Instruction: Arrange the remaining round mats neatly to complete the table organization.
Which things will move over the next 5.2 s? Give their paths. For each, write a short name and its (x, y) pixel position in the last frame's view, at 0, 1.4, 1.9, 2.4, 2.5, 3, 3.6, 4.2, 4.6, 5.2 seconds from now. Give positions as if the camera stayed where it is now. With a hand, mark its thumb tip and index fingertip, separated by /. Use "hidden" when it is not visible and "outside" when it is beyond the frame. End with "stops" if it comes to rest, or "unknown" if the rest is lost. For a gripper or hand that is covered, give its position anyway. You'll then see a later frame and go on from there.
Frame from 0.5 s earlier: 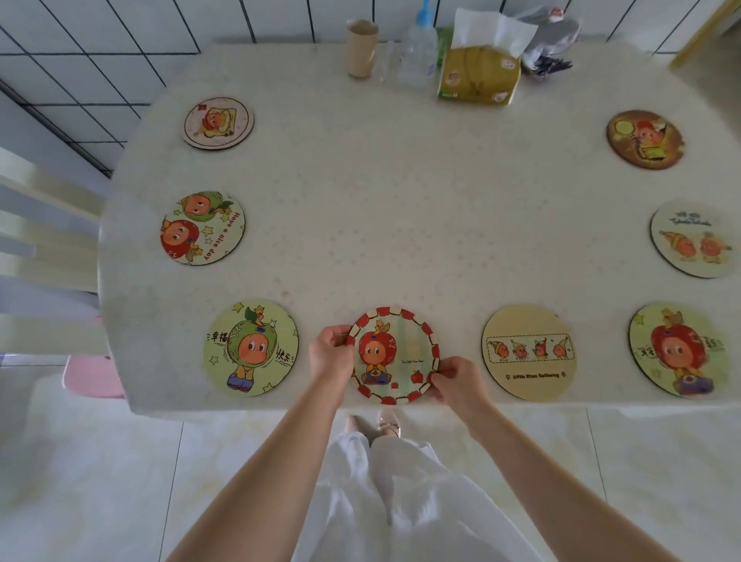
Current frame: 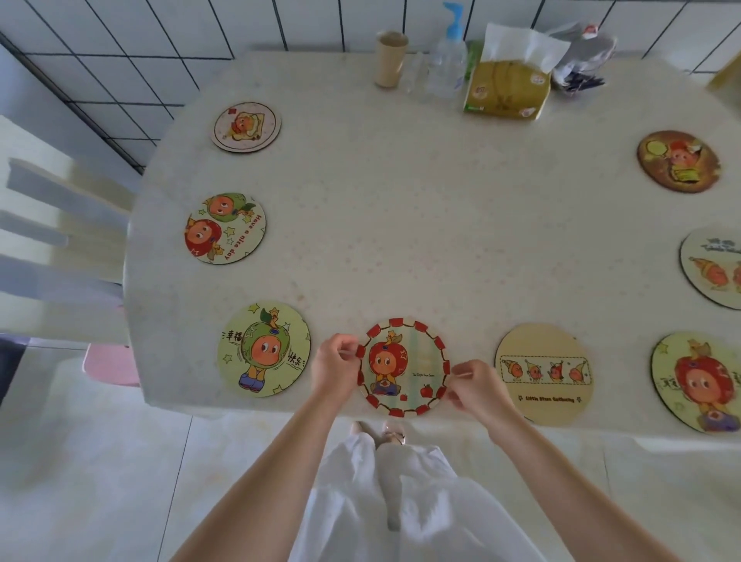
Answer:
round 'Have a nice day' mat: (226, 228) (226, 228) (226, 228) (226, 228) (226, 228) (226, 228) (222, 221) (243, 216) (236, 220) (235, 219)
left hand: (352, 354)/(359, 339) (211, 336)/(216, 323) (201, 345)/(203, 333) (193, 324)/(199, 312) (193, 306)/(199, 297) (215, 204)/(223, 190) (227, 187)/(237, 180) (205, 228)/(202, 218) (198, 225)/(194, 215) (207, 207)/(204, 193)
right hand: (454, 385)/(449, 375) (292, 353)/(290, 336) (289, 356)/(289, 345) (292, 354)/(299, 337) (290, 339)/(292, 326) (214, 264)/(211, 265) (208, 246)/(211, 245) (267, 204)/(271, 193) (270, 215)/(274, 202) (285, 176)/(286, 164)

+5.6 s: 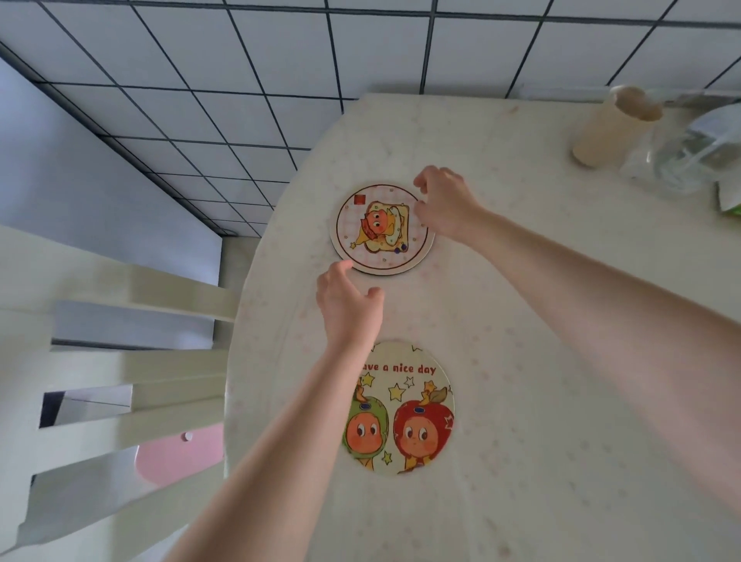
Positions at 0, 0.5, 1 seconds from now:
left hand: (372, 287)/(348, 257) (380, 249)/(354, 220) (345, 221)/(343, 202)
right hand: (424, 202)/(420, 180) (424, 182)/(414, 179) (444, 242)/(442, 236)

